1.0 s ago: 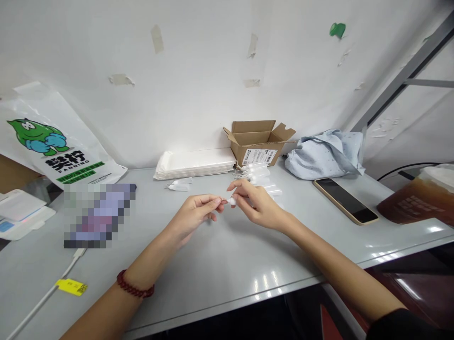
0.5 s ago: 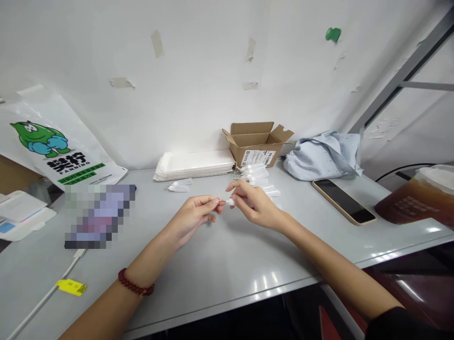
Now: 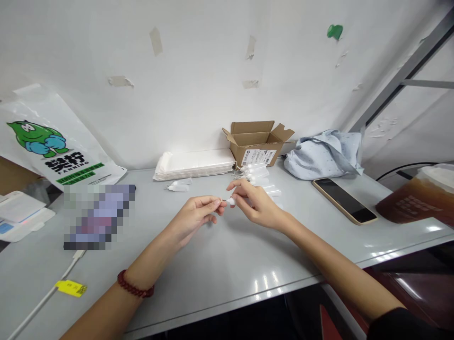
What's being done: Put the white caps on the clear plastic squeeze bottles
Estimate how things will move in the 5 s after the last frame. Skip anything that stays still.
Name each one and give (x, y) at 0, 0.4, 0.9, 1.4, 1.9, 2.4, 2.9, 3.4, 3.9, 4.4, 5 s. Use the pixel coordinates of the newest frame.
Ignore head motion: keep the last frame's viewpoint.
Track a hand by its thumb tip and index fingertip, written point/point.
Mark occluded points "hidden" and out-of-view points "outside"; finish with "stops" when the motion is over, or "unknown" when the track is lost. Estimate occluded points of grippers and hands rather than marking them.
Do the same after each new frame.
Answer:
clear squeeze bottle with white cap: (236, 201) (235, 201) (235, 203) (231, 203) (230, 204) (230, 196) (227, 200) (228, 198) (221, 197) (179, 179) (180, 175)
left hand: (223, 201)/(224, 212) (222, 200)/(223, 211) (224, 201)/(225, 211) (224, 203)/(227, 211) (224, 204)/(225, 215) (214, 193)/(217, 204) (217, 200)/(214, 213) (213, 192)/(215, 205) (208, 194)/(204, 203) (167, 180)/(167, 183) (173, 180)/(172, 176)
right hand: (236, 199)/(228, 192) (237, 198)/(228, 192) (236, 202)/(227, 193) (234, 204)/(224, 196) (232, 203)/(222, 199) (227, 198)/(229, 198) (225, 201)/(227, 203) (224, 202)/(226, 202) (224, 205)/(227, 200) (254, 178)/(252, 178) (265, 183)/(258, 183)

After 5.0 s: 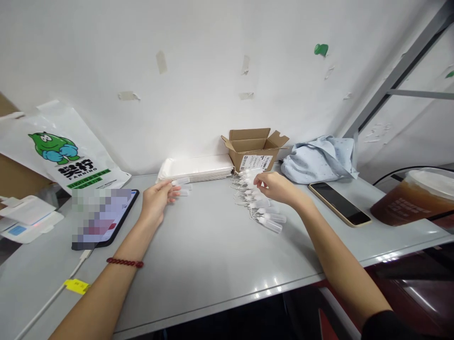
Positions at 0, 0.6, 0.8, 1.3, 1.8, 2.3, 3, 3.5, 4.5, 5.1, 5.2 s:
clear squeeze bottle with white cap: hidden (257, 197) (256, 197) (243, 198) (236, 204) (234, 207) stops
left hand: (174, 185)/(174, 181) (200, 195)/(201, 187) (199, 195)/(200, 188) (216, 203)/(219, 198) (220, 204)/(218, 214) stops
right hand: (262, 187)/(255, 187) (271, 197)/(258, 195) (266, 199)/(256, 197) (240, 200)/(235, 200) (234, 205)/(229, 207) (234, 209)/(226, 211) stops

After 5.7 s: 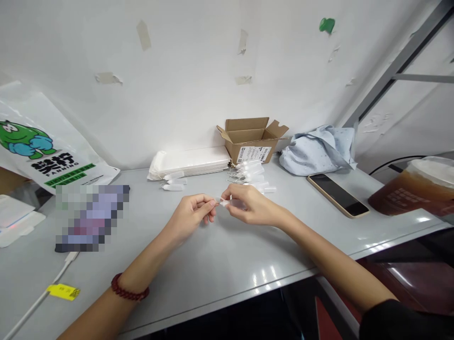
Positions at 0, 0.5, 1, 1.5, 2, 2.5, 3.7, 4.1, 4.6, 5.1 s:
clear squeeze bottle with white cap: (229, 203) (229, 203) (227, 204) (225, 199) (224, 199) (223, 201) (176, 179) stops
clear squeeze bottle with white cap: hidden hidden hidden hidden hidden hidden (250, 166) (249, 167) (241, 172) (229, 186)
left hand: (220, 201)/(217, 212) (220, 202)/(217, 213) (222, 203)/(218, 215) (216, 196)/(213, 210) (215, 200)/(212, 212) (218, 202)/(215, 212) (165, 183)/(167, 186) (163, 182)/(160, 177) (199, 189)/(199, 186) (218, 200)/(216, 210)
right hand: (231, 206)/(226, 206) (228, 208)/(227, 198) (225, 207)/(225, 201) (226, 201)/(224, 192) (228, 200)/(221, 197) (229, 201)/(221, 200) (267, 173)/(253, 169) (265, 174)/(253, 170) (250, 169)/(243, 167) (235, 177)/(232, 180)

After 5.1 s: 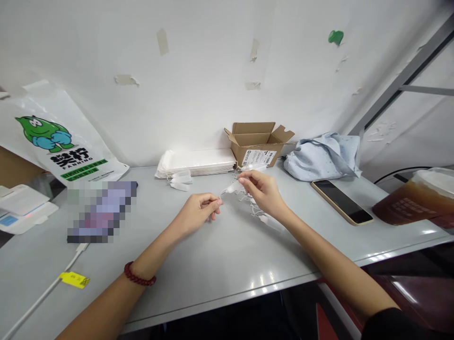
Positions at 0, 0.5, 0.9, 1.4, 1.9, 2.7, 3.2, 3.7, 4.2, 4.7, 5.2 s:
clear squeeze bottle with white cap: (235, 187) (235, 190) (234, 191) (232, 195) (230, 197) (235, 193) (233, 195) (233, 194) (216, 193) (182, 193) hidden
left hand: (224, 201)/(221, 210) (223, 199)/(222, 206) (223, 199)/(221, 208) (222, 201)/(220, 210) (222, 202)/(219, 211) (222, 197)/(223, 207) (225, 200)/(223, 210) (220, 196)/(222, 208) (207, 199)/(203, 205) (172, 199)/(167, 204) unknown
right hand: (241, 179)/(238, 182) (239, 181)/(237, 185) (238, 182)/(236, 185) (233, 188)/(233, 190) (231, 191)/(232, 192) (237, 185)/(239, 188) (235, 186)/(237, 189) (236, 185)/(238, 188) (246, 178)/(247, 182) (265, 172)/(259, 165) (265, 173)/(256, 167)

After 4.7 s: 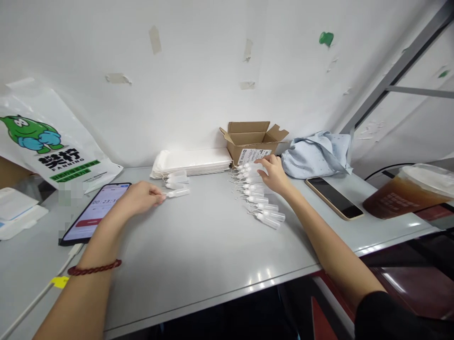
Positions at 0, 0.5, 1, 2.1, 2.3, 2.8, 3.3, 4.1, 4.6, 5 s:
clear squeeze bottle with white cap: (253, 167) (253, 168) (250, 165) (227, 186) (227, 186) (227, 186) (227, 186) (223, 190) stops
right hand: (260, 170)/(254, 164) (260, 172)/(252, 166) (258, 163)/(254, 161) (234, 182)/(231, 183) (234, 182)/(231, 183) (234, 182)/(230, 183) (234, 181)/(231, 182) (231, 187)/(230, 188) (229, 190)/(229, 192) (227, 191)/(228, 195)

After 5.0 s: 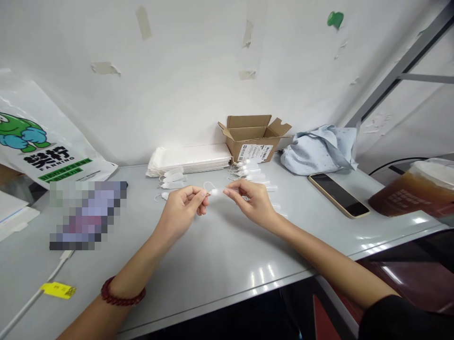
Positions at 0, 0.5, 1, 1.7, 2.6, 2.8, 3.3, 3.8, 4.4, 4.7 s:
clear squeeze bottle with white cap: (221, 192) (220, 193) (221, 189) (222, 191) (225, 190) (223, 193) (222, 194) (223, 196) (181, 188) (176, 190)
left hand: (208, 191)/(208, 202) (209, 191)/(209, 201) (207, 187)/(209, 197) (210, 193)/(208, 204) (207, 189)/(210, 197) (211, 194)/(211, 205) (215, 198)/(211, 207) (216, 199)/(212, 211) (168, 187)/(165, 194) (167, 191)/(164, 197)
right hand: (226, 190)/(227, 194) (225, 192)/(226, 196) (227, 189)/(227, 189) (227, 190)/(227, 190) (229, 187)/(228, 190) (228, 190)/(227, 192) (226, 192)/(226, 194) (226, 193)/(226, 195) (254, 165)/(251, 160) (258, 163)/(255, 153)

